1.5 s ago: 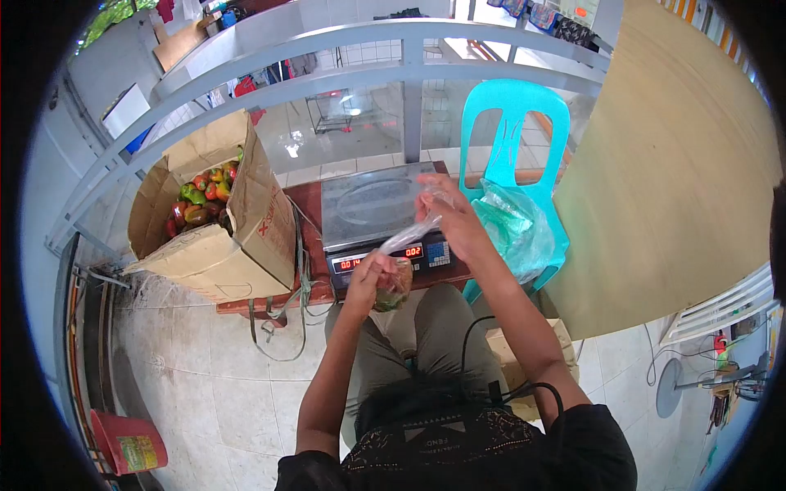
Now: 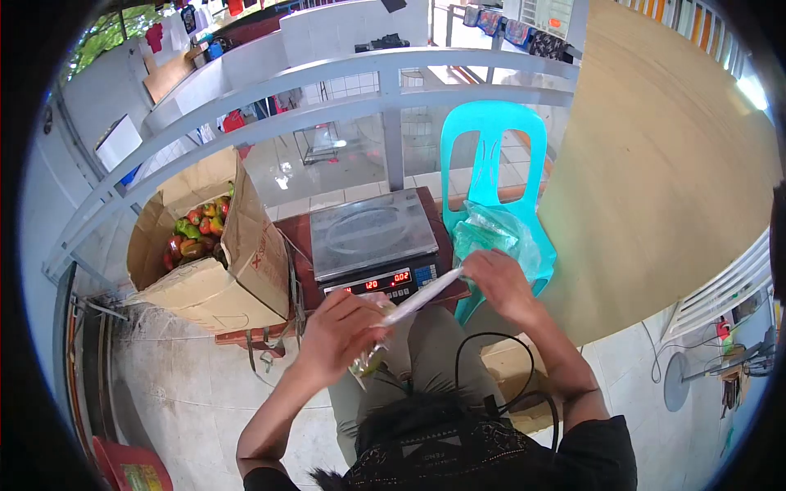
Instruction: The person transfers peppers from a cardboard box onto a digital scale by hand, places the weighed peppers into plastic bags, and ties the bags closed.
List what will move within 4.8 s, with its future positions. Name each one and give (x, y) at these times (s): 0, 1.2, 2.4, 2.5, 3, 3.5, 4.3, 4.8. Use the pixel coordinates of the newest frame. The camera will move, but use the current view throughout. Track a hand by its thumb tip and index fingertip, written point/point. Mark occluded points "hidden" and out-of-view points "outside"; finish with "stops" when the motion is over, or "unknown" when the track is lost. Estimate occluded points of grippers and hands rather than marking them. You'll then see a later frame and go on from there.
clear plastic bag of peppers: (372, 341) (404, 304) (413, 326) (425, 317) (400, 268) (438, 319) (423, 327) (394, 271)
left hand: (380, 336)/(376, 319) (393, 287)/(387, 285) (409, 288)/(410, 289) (408, 277)/(410, 278) (384, 283)/(380, 285) (419, 300)/(415, 290) (411, 312)/(411, 305) (387, 278)/(383, 280)
right hand: (466, 275)/(470, 270) (429, 263)/(427, 256) (415, 270)/(409, 276) (418, 276)/(407, 276) (412, 307)/(418, 304) (421, 279)/(408, 280) (425, 300)/(420, 298) (399, 290)/(394, 297)

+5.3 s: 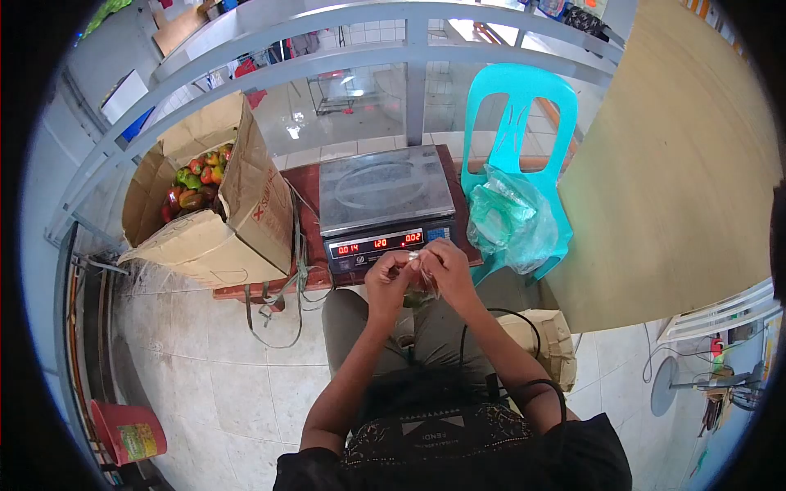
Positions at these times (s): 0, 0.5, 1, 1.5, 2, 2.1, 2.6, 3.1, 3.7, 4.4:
clear plastic bag of peppers: (419, 282) (434, 299) (435, 301) (433, 300) (436, 302) (437, 302) (446, 300) (445, 294) (446, 295) (416, 283)
left hand: (416, 264)/(415, 262) (429, 278)/(428, 276) (429, 288)/(428, 276) (427, 296)/(426, 279) (428, 283)/(426, 280) (428, 282)/(426, 281) (437, 279)/(433, 279) (440, 281)/(436, 277) (438, 278)/(437, 272) (411, 272)/(407, 271)
right hand: (423, 255)/(425, 257) (432, 273)/(437, 273) (435, 273)/(440, 271) (432, 280)/(438, 275) (435, 281)/(440, 275) (435, 279)/(440, 272) (444, 278)/(446, 270) (445, 274)/(452, 269) (445, 274)/(451, 271) (417, 257)/(422, 260)

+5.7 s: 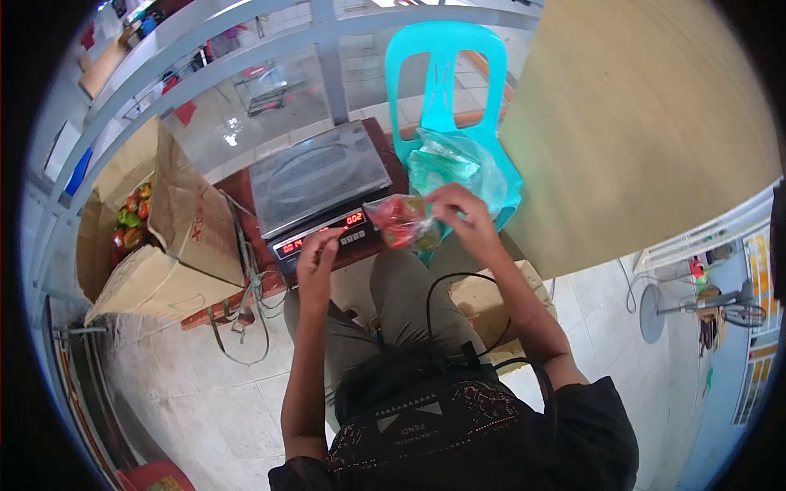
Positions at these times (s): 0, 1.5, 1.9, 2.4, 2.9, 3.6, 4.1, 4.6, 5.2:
clear plastic bag of peppers: (403, 222) (480, 310) stops
empty clear plastic bag: hidden hidden hidden hidden hidden (456, 141) (455, 123) (417, 93) (331, 205)
left hand: (334, 241)/(339, 234) (263, 290)/(261, 281) (305, 300)/(298, 291) (306, 297)/(302, 287) (307, 295)/(302, 286) (305, 298)/(299, 291) (305, 298)/(299, 290) (304, 299)/(295, 290) (281, 217)/(336, 208)
right hand: (438, 206)/(435, 210) (506, 286)/(505, 290) (443, 205)/(440, 200) (433, 191)/(433, 186) (437, 181)/(438, 181) (457, 116)/(459, 123) (477, 84)/(473, 93) (466, 47)/(459, 50) (364, 227)/(351, 233)

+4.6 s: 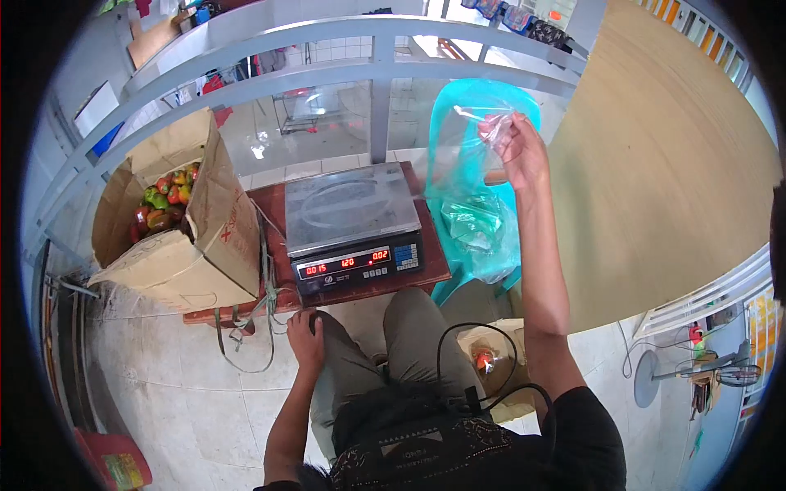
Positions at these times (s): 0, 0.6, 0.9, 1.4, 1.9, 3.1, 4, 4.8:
empty clear plastic bag: (467, 150) (377, 238) (371, 259) (364, 283) (341, 280) (360, 286) (358, 290) (357, 294)
left hand: (320, 321)/(313, 311) (323, 238)/(377, 241) (357, 251)/(365, 246) (334, 257)/(355, 270) (311, 235)/(329, 252) (339, 260)/(338, 264) (344, 250)/(346, 266) (327, 247)/(331, 261)
right hand: (516, 115)/(509, 117) (408, 263)/(394, 266) (377, 346)/(373, 338) (402, 245)/(390, 237) (391, 218)/(391, 222) (373, 242)/(369, 242) (356, 255)/(367, 264) (377, 266)/(381, 271)

